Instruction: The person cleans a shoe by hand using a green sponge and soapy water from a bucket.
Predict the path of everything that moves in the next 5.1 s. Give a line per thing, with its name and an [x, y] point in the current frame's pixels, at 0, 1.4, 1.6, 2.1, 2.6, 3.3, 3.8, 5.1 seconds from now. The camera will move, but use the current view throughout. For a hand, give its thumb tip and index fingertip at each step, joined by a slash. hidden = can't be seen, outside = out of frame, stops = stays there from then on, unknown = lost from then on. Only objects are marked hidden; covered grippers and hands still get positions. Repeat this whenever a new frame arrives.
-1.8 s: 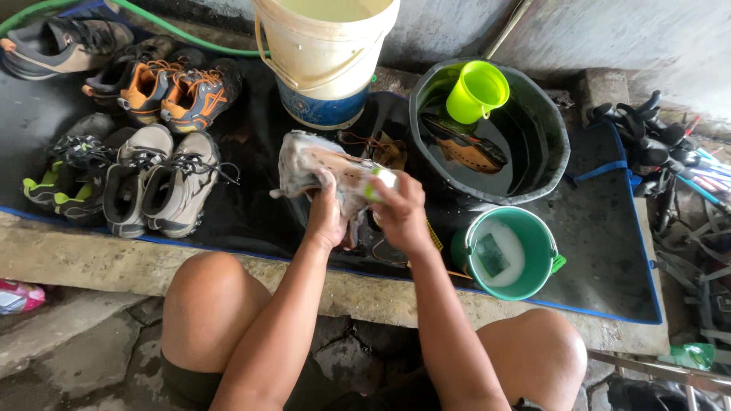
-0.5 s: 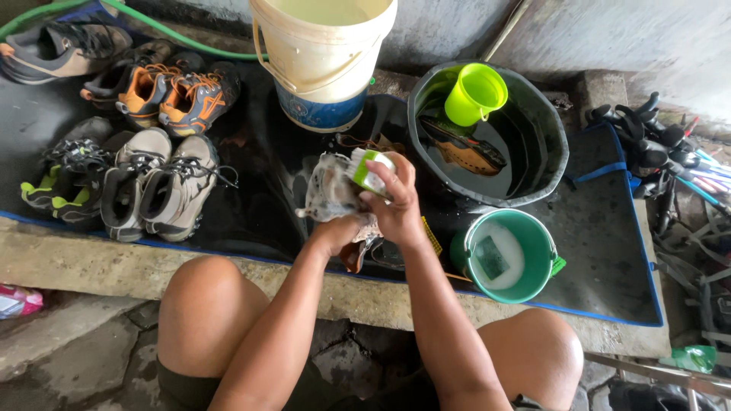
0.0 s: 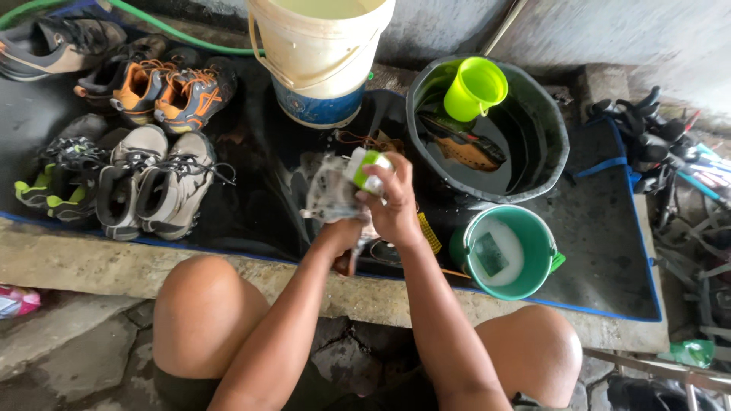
soapy tan hiking shoe: [339, 194] [331, 184] [333, 188] [334, 184] [335, 183] [329, 178] [330, 181] [328, 187]
green and white sponge brush: [369, 170] [395, 181] [377, 175] [372, 173] [389, 182] [356, 184] [409, 176] [375, 178]
left hand: [376, 216]/[366, 226] [358, 206]/[350, 190] [372, 206]/[375, 200] [368, 220]/[363, 228] [375, 206]/[368, 232] [367, 211]/[369, 212] [354, 184]/[352, 190] [359, 193]/[362, 196]
right hand: [360, 198]/[367, 176] [386, 209]/[393, 184] [365, 202]/[369, 174] [359, 201]/[369, 172] [381, 208]/[386, 182] [345, 210]/[351, 185] [400, 201]/[422, 168] [363, 204]/[368, 181]

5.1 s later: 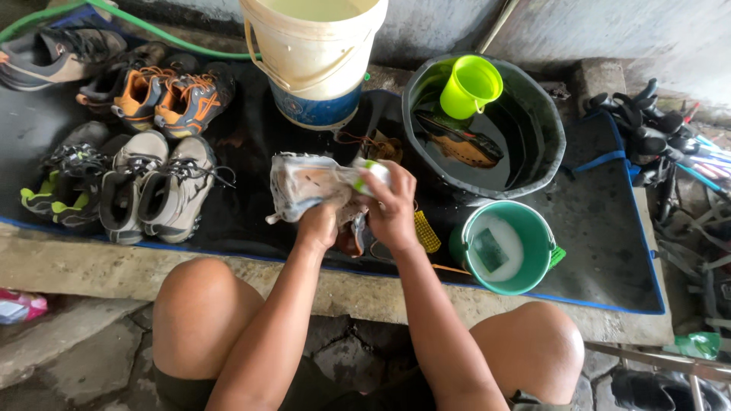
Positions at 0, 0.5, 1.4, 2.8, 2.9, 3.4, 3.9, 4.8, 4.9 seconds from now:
soapy tan hiking shoe: [323, 187] [346, 180] [338, 188] [331, 184] [331, 186] [326, 181] [324, 183] [326, 189] [324, 190]
green and white sponge brush: [369, 177] [429, 191] [387, 163] [397, 155] [410, 154] [394, 166] [392, 169] [372, 162] [393, 172]
left hand: [354, 192]/[358, 195] [355, 172]/[347, 172] [319, 169]/[363, 172] [341, 163]/[341, 176] [360, 180]/[349, 175] [365, 202]/[358, 185] [365, 201]/[358, 186] [367, 206]/[363, 187] [354, 213]/[356, 186]
right hand: [358, 203]/[362, 180] [442, 195]/[460, 188] [378, 185]/[392, 158] [384, 172]/[396, 145] [399, 169]/[413, 142] [395, 192]/[397, 166] [393, 198]/[392, 172] [368, 189]/[366, 162] [390, 192]/[391, 167]

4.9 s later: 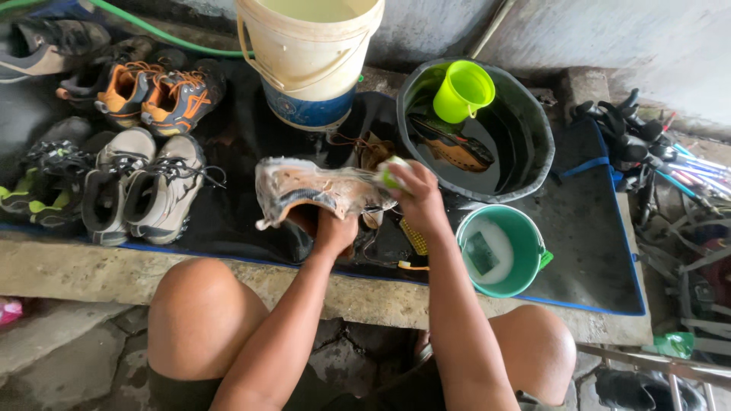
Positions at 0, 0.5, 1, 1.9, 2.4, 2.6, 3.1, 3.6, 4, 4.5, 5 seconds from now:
soapy tan hiking shoe: [322, 192] [331, 192] [326, 188] [326, 179] [339, 179] [335, 177] [338, 187] [339, 197] [322, 194] [313, 188] [334, 196]
green and white sponge brush: [391, 175] [378, 170] [378, 167] [402, 176] [402, 142] [383, 177] [387, 185] [399, 173] [387, 163] [376, 181] [376, 176]
left hand: [352, 216]/[354, 189] [365, 219]/[371, 201] [359, 217]/[363, 199] [345, 176]/[333, 172] [329, 172]/[347, 179] [334, 158]/[352, 169] [344, 172]/[344, 183] [355, 179]/[349, 183] [354, 191]/[338, 192] [371, 199]/[356, 187] [357, 156]/[372, 189]
right hand: [387, 195]/[389, 170] [375, 198]/[371, 175] [374, 193]/[373, 167] [401, 188]/[424, 168] [396, 155]/[417, 132] [370, 188]/[398, 165] [383, 193]/[407, 171] [396, 179]/[420, 156] [375, 171]/[395, 144] [363, 196]/[373, 167] [367, 195]/[382, 167]

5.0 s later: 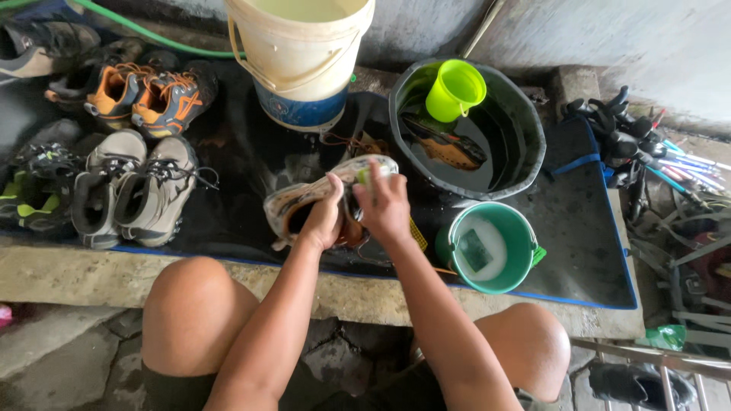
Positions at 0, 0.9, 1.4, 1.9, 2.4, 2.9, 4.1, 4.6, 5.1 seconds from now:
soapy tan hiking shoe: [326, 196] [346, 195] [364, 187] [376, 168] [353, 200] [347, 198] [346, 195] [347, 203] [334, 214]
green and white sponge brush: [368, 176] [449, 202] [465, 259] [376, 180] [359, 172] [351, 176] [363, 188] [386, 159] [351, 208]
left hand: [347, 156]/[363, 189] [324, 199]/[335, 199] [326, 193]/[350, 187] [319, 182]/[367, 172] [318, 192]/[355, 193] [319, 203]/[341, 193] [330, 199]/[345, 202] [333, 189]/[342, 205] [318, 172]/[327, 187]
right hand: [359, 195]/[373, 167] [448, 198]/[457, 192] [464, 241]/[472, 240] [370, 201]/[388, 171] [351, 190]/[360, 162] [341, 197]/[339, 168] [356, 204]/[366, 176] [384, 171]/[408, 146] [343, 222]/[363, 192]

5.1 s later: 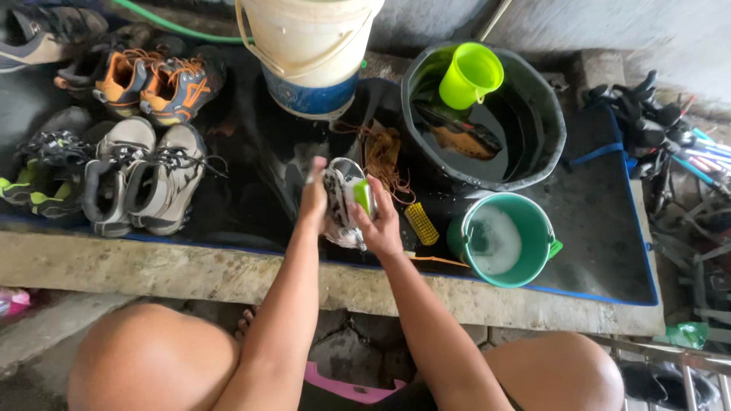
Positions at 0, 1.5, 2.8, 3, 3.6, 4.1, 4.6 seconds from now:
soapy tan hiking shoe: [344, 203] [340, 209] [323, 207] [325, 213] [323, 215] [319, 215] [318, 220]
green and white sponge brush: [361, 198] [354, 185] [341, 203] [369, 232] [371, 224] [359, 220] [377, 229]
left hand: [328, 160]/[336, 176] [333, 174]/[345, 174] [328, 187]/[305, 166] [315, 185]/[292, 168] [311, 189]/[281, 175] [307, 194]/[297, 176] [331, 240]/[337, 212]
right hand: [353, 212]/[374, 181] [351, 194]/[361, 174] [332, 213]/[341, 194] [362, 238]/[373, 220] [367, 228]/[375, 210] [353, 225]/[366, 208] [381, 221]/[387, 224]

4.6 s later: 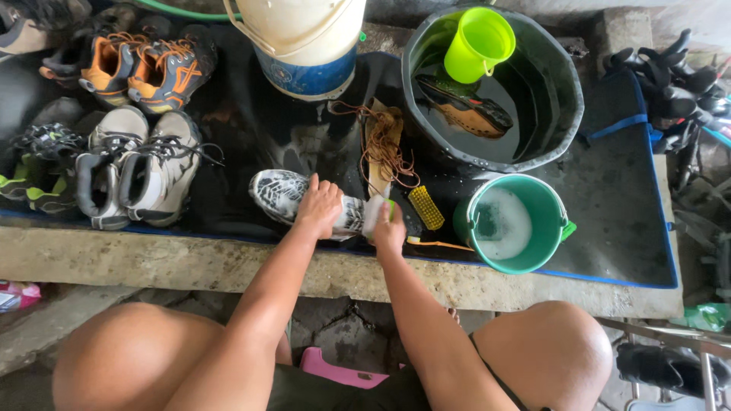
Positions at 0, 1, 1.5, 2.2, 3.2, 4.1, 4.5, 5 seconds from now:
soapy tan hiking shoe: [320, 205] [335, 203] [328, 200] [339, 203] [330, 189] [319, 196] [320, 185] [326, 176]
green and white sponge brush: [382, 213] [404, 155] [394, 159] [396, 163] [405, 167] [381, 217] stops
yellow scrub brush: [426, 208] [426, 208] [426, 208] [426, 208] [426, 208] [420, 198] [522, 176] [459, 154]
left hand: [334, 226]/[340, 197] [358, 219]/[349, 191] [355, 223]/[348, 183] [357, 223]/[365, 202] [340, 209]/[355, 181] [344, 217]/[335, 184] [338, 204]/[339, 173] [345, 198]/[350, 166]
right hand: [385, 206]/[392, 207] [399, 164]/[420, 141] [383, 173]/[404, 145] [387, 180]/[404, 152] [387, 196]/[410, 146] [415, 220]/[429, 213] [493, 191]/[521, 179] [462, 161]/[478, 149]

